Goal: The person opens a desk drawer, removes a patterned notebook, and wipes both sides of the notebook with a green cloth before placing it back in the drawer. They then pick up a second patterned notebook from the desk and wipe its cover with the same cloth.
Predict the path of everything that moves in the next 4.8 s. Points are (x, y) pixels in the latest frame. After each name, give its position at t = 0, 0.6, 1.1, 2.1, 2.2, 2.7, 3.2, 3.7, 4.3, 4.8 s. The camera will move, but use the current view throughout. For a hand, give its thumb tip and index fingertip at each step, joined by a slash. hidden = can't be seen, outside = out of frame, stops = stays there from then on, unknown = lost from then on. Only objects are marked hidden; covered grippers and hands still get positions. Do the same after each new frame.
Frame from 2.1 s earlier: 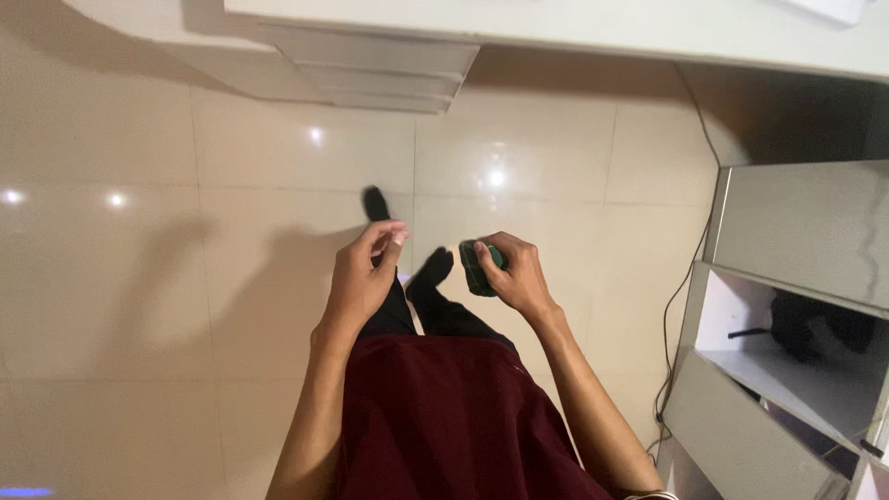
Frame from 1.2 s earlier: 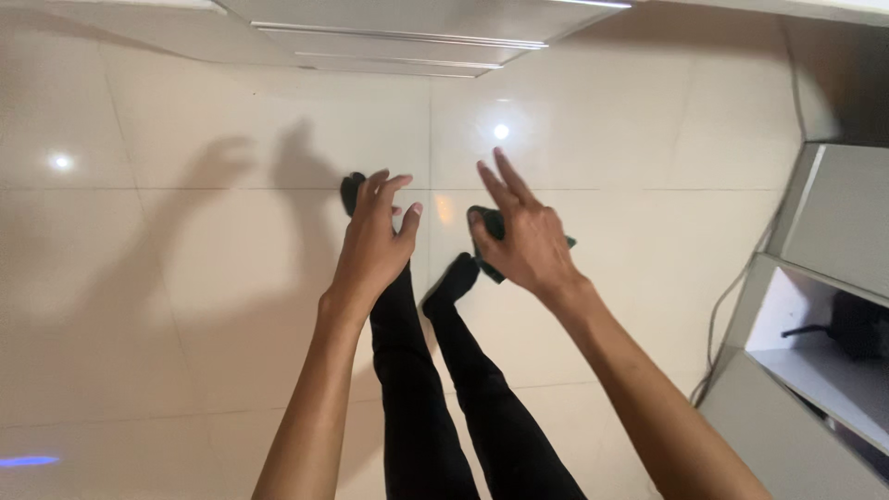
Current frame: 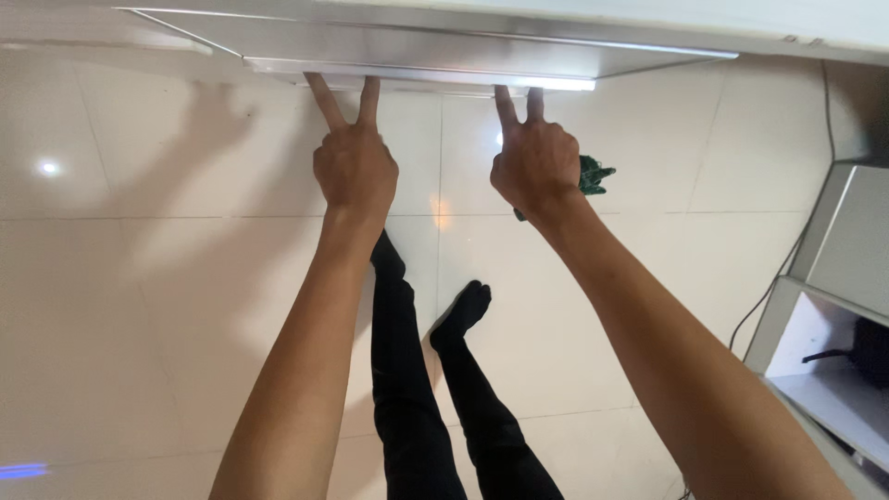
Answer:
green checked cloth: (586, 176) (566, 238) (544, 320) (542, 360) (542, 364) (536, 379) (487, 382) (508, 400) (507, 408) outside
white desk drawer: (421, 75) (416, 121) (418, 161) (416, 195) (417, 198) (416, 208) (413, 226) (411, 229) (408, 243) (425, 219)
left hand: (370, 143)/(364, 73) (382, 226)/(368, 165) (390, 291)/(372, 241) (390, 348)/(376, 299) (390, 354)/(376, 303) (389, 376)/(375, 325) (409, 366)/(395, 338) (420, 375)/(389, 333) (430, 386)/(394, 336) outside/(471, 468)
right hand: (518, 158)/(508, 86) (499, 226)/(501, 174) (484, 299)/(491, 244) (476, 344)/(486, 294) (475, 350)/(483, 301) (470, 368)/(483, 319) (472, 360)/(481, 318) (474, 379)/(476, 330) (480, 394)/(477, 343) (508, 497)/(509, 450)

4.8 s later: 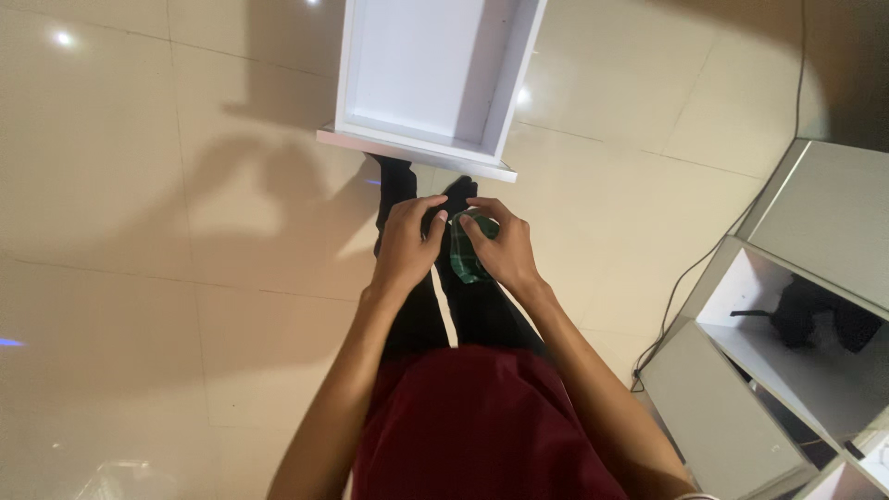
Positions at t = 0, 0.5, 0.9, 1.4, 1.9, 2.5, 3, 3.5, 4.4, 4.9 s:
green checked cloth: (468, 247) (496, 280) (532, 295) (507, 328) (436, 384) (503, 424) (625, 476) (625, 418) (814, 369) outside
left hand: (443, 216)/(443, 198) (476, 243)/(479, 224) (523, 259)/(531, 236) (523, 293)/(538, 272) (433, 337)/(449, 317) (496, 430)/(506, 375) (634, 496)/(621, 463) (627, 381)/(621, 363) (861, 340)/(847, 331) outside
right hand: (465, 218)/(471, 199) (497, 247)/(498, 226) (545, 262)/(541, 238) (536, 296)/(534, 271) (465, 364)/(474, 335) (522, 421)/(546, 390) (659, 476)/(675, 455) (670, 456)/(685, 439) (858, 410)/(872, 381) outside

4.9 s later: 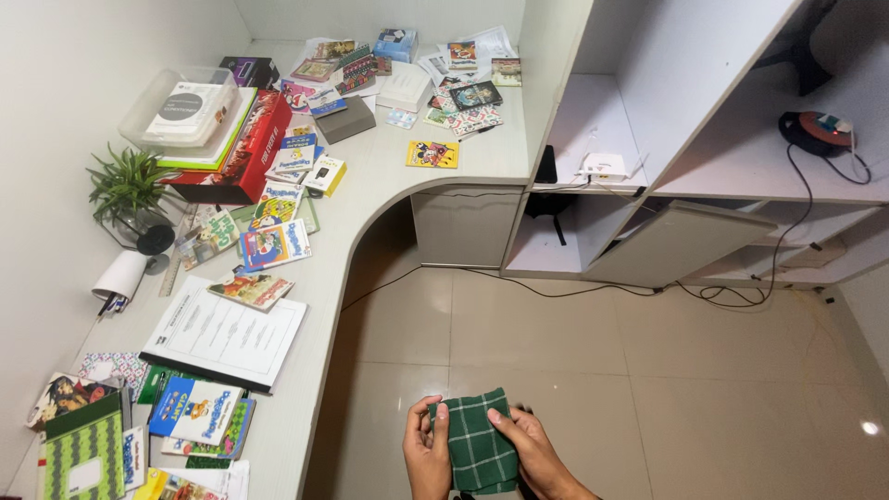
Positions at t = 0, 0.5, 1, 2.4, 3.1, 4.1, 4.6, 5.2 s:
green checked cloth: (476, 442) (474, 325) (480, 266) (406, 132) (381, 101) (370, 115) (364, 79) (364, 102)
colorful geometric patterned notebook: (358, 74) (358, 74) (358, 74) (358, 74) (358, 74) (354, 71) (355, 59) (331, 72)
left hand: (442, 409)/(441, 400) (447, 333)/(422, 316) (461, 271)/(439, 254) (356, 109)/(358, 112) (346, 80)/(346, 83) (352, 90)/(348, 86) (333, 75)/(332, 84) (322, 88)/(302, 84)
right hand: (492, 411)/(475, 418) (480, 304)/(458, 294) (470, 253)/(452, 249) (414, 117)/(402, 114) (377, 79)/(372, 85) (373, 93)/(369, 96) (372, 57)/(369, 63) (366, 87)/(362, 94)

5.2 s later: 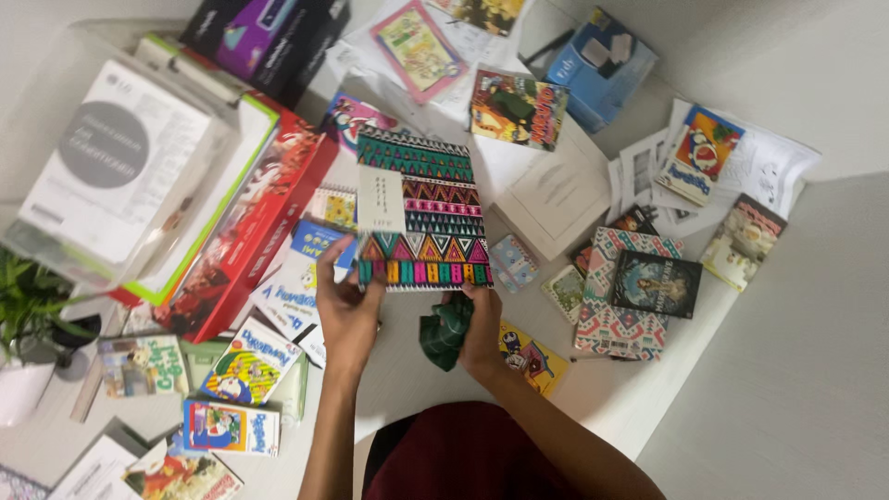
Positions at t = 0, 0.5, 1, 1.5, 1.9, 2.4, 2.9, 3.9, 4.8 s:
green checked cloth: (446, 331) (421, 394) outside outside outside outside outside outside outside
colorful geometric patterned notebook: (421, 211) (309, 352) outside outside outside outside outside outside outside
left hand: (381, 280)/(348, 241) (343, 421)/(311, 378) outside outside outside outside outside outside outside
right hand: (468, 284)/(455, 288) (393, 345)/(383, 328) outside/(337, 496) outside outside outside outside outside outside

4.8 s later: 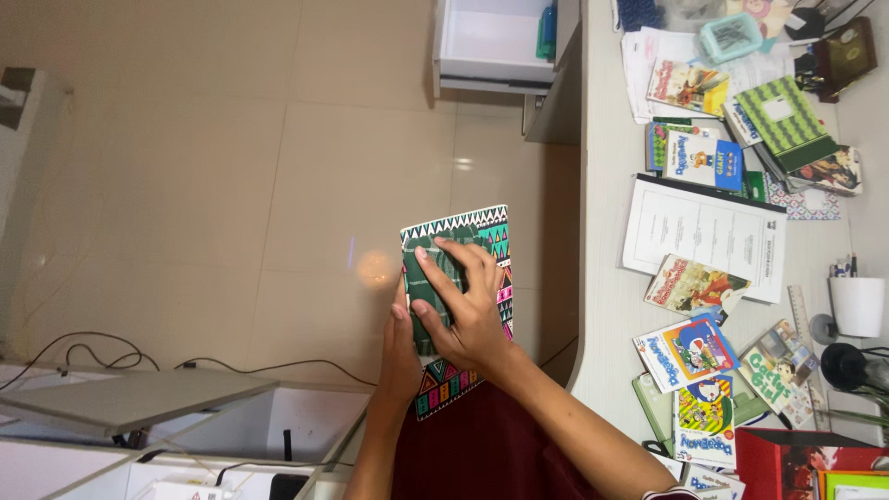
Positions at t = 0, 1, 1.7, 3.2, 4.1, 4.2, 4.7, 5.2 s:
green checked cloth: (439, 285) (417, 295) (411, 307) (425, 295) (456, 256) (461, 259) (403, 318) (404, 293)
colorful geometric patterned notebook: (457, 308) (447, 324) (434, 322) (432, 312) (426, 321) (428, 321) (413, 309) (419, 315)
left hand: (393, 303)/(412, 265) (391, 315)/(407, 274) (379, 314)/(395, 276) (406, 318)/(402, 283) (403, 325)/(396, 294) (405, 325)/(401, 297) (333, 324)/(373, 278) (343, 333)/(377, 277)
right hand: (413, 302)/(418, 253) (402, 309)/(401, 270) (396, 321)/(391, 285) (409, 319)/(400, 292) (446, 256)/(444, 224) (444, 265)/(443, 229) (383, 352)/(373, 320) (386, 312)/(373, 279)

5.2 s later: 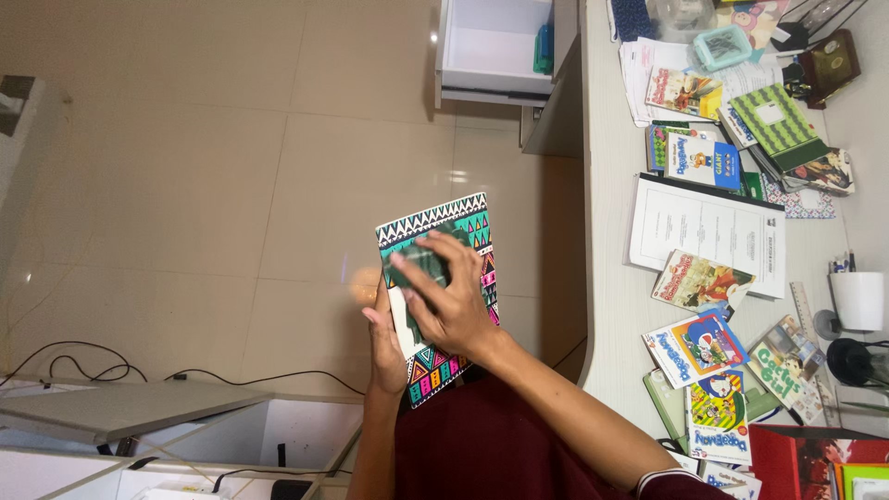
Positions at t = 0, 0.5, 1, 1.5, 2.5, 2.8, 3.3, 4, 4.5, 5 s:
green checked cloth: (424, 271) (414, 306) (429, 265) (426, 293) (431, 269) (452, 260) (474, 258) (418, 278) (452, 256) (445, 249)
colorful geometric patterned notebook: (438, 296) (415, 284) (402, 285) (415, 278) (424, 273) (413, 271) (437, 271) (421, 271) (414, 271) (407, 267)
left hand: (363, 311)/(393, 260) (335, 306)/(362, 255) (352, 295)/(365, 253) (398, 300)/(398, 264) (406, 310)/(403, 282) (404, 311)/(402, 285) (417, 307)/(415, 286) (405, 308)/(405, 289) stops
right hand: (405, 292)/(394, 256) (394, 346)/(383, 307) (413, 282)/(404, 246) (414, 308)/(409, 271) (415, 291)/(410, 261) (429, 277)/(434, 236) (454, 270)/(460, 236) (412, 306)/(397, 275) (443, 268)/(444, 233) (435, 268)/(425, 237)

